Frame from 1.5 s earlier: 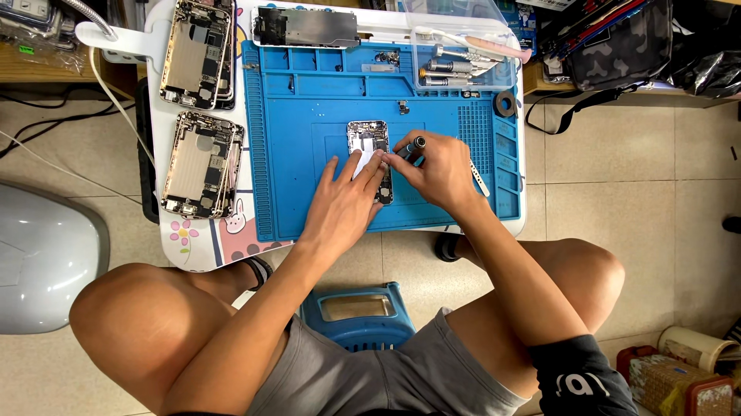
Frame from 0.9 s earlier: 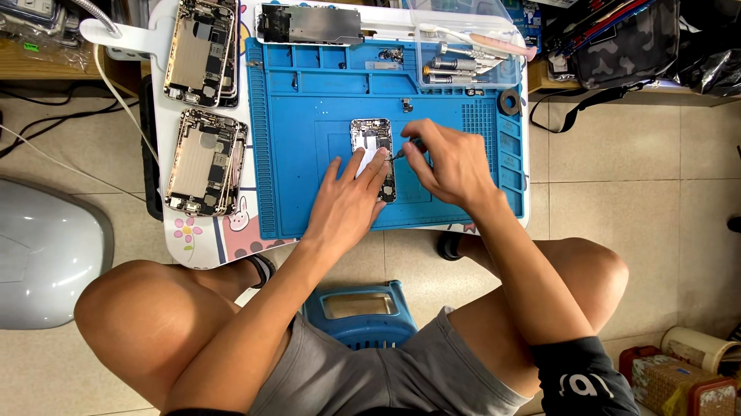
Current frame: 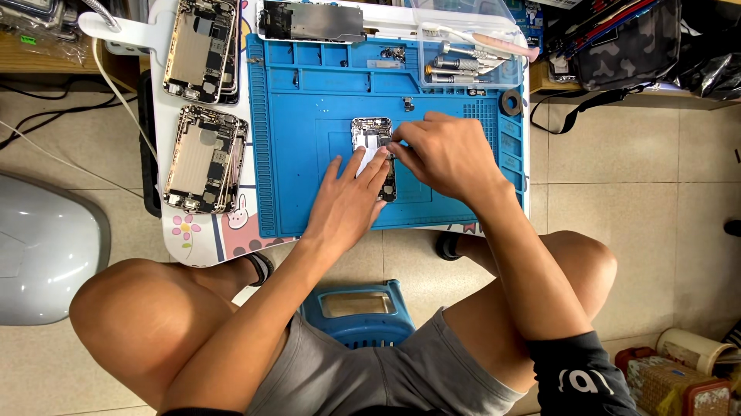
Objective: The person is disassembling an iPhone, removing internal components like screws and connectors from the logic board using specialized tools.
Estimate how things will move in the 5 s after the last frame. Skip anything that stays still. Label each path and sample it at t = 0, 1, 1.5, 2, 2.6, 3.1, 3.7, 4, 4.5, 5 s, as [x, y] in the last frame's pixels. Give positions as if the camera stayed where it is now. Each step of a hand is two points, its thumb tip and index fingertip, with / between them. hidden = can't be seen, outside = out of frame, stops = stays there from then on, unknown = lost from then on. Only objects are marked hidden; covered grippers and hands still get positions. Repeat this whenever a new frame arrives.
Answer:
right hand: [396, 141]/[400, 143] [398, 144]/[398, 138] [404, 144]/[403, 141] [402, 145]/[403, 139] [403, 146]/[403, 137] [410, 152]/[412, 146] [409, 155]/[408, 147] [406, 156]/[401, 143] [412, 156]/[409, 145] [408, 160]/[408, 145]

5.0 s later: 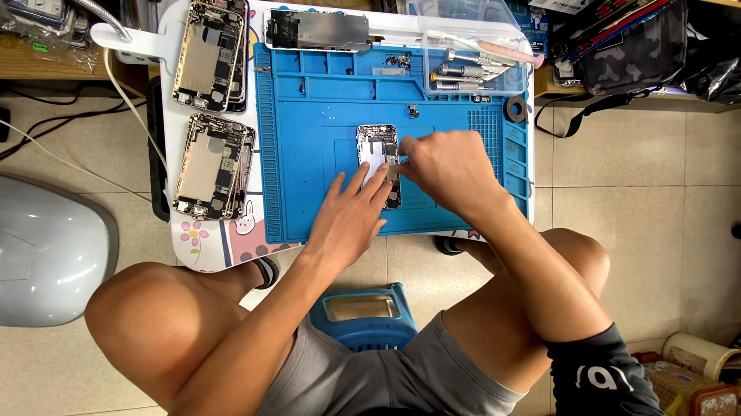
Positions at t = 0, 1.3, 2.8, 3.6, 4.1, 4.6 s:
blue precision screwdriver: hidden [405, 162] [414, 164] [491, 140] [473, 145] [442, 163]
right hand: [413, 167]/[412, 152] [413, 163]/[413, 156] [418, 162]/[417, 156] [484, 129]/[489, 131] [467, 147]/[462, 155] [450, 174]/[448, 166]

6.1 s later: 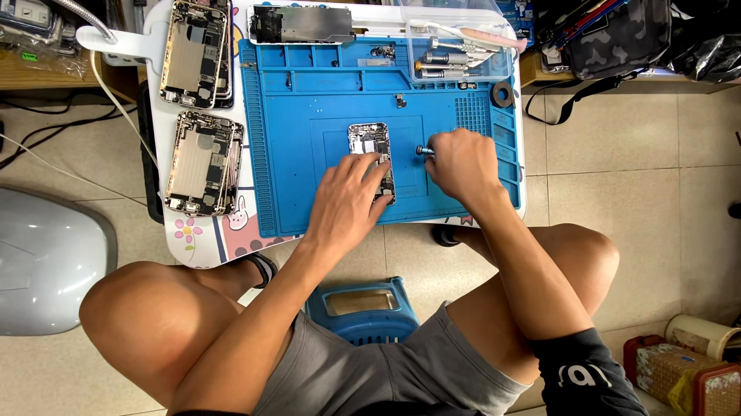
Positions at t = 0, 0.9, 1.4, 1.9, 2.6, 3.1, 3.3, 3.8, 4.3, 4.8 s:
blue precision screwdriver: [427, 150] [404, 162] [422, 149] [461, 138] [441, 139] stops
left hand: [386, 195]/[387, 168] [382, 160]/[389, 151] [384, 156]/[386, 147] [384, 158]/[386, 153] [387, 162]/[383, 160] stops
right hand: [435, 160]/[438, 153] [388, 162]/[393, 156] [387, 155]/[398, 145] [484, 112]/[431, 117] [418, 136]/[416, 141] [416, 141]/[414, 146] [415, 143]/[414, 149] stops

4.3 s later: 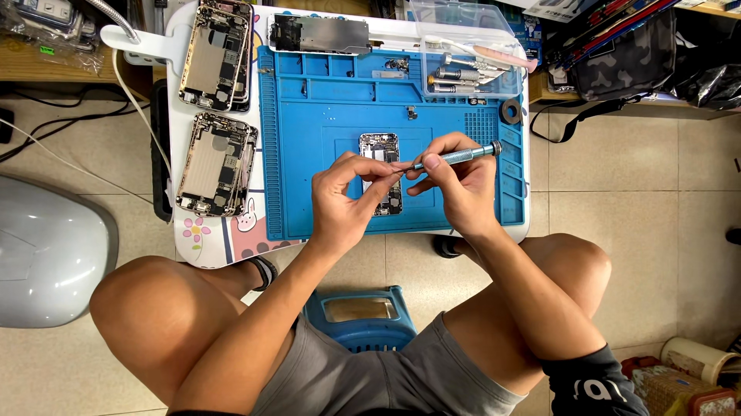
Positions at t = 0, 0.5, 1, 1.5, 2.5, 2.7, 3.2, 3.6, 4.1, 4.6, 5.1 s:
blue precision screwdriver: [455, 157] [453, 156] [455, 157] [454, 158] [439, 174] [432, 178] [426, 181] [423, 182] [425, 180] [419, 178] [417, 179]
left hand: [400, 175]/[394, 174] [401, 175]/[395, 171] [401, 176]/[399, 166] [402, 174]/[399, 169] [387, 210]/[386, 182] stops
right hand: [425, 156]/[424, 161] [425, 156]/[424, 162] [426, 156]/[425, 162] [424, 156]/[423, 161] [416, 172]/[418, 173] [410, 177]/[411, 180] [405, 181]/[408, 183] [404, 183]/[406, 182] [404, 179]/[407, 179] [410, 176]/[412, 171] [410, 174]/[409, 172]

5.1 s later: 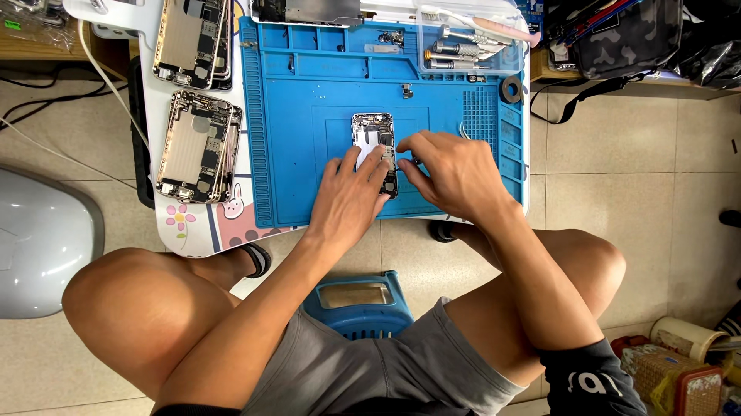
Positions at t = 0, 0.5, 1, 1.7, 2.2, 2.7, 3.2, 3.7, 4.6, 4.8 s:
right hand: [406, 155]/[405, 153] [405, 162]/[406, 157] [404, 158]/[416, 159] [415, 173]/[419, 164] [402, 159]/[405, 151] [406, 159]/[408, 157] [405, 164]/[408, 159] [413, 165]/[418, 163] [412, 168]/[413, 158] [409, 166]/[413, 158]

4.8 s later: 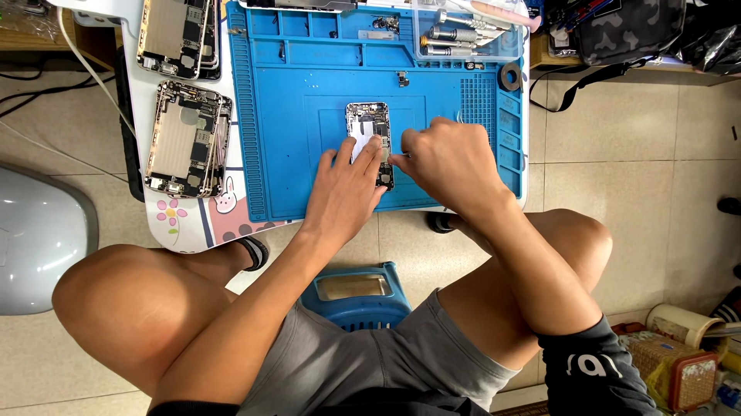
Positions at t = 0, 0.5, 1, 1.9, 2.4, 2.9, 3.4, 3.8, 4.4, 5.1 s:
blue precision screwdriver: [405, 156] [404, 156] [405, 156] [400, 159] [404, 159] [413, 161] [469, 127] [522, 119] [517, 113] [512, 121]
left hand: [385, 185]/[378, 152] [385, 186]/[378, 152] [384, 186]/[378, 152] [384, 185]/[377, 152] [383, 191]/[379, 153] [381, 197]/[379, 158] [393, 177]/[374, 130] [398, 176]/[368, 117] [398, 176]/[363, 113] [397, 178]/[363, 115]
right hand: [405, 156]/[409, 148] [408, 158]/[411, 149] [406, 161]/[410, 146] [410, 160]/[410, 153] [411, 161]/[408, 156] [410, 161]/[409, 159] [466, 124]/[460, 111] [519, 119]/[523, 115] [517, 121]/[522, 121] [428, 94]/[424, 93]

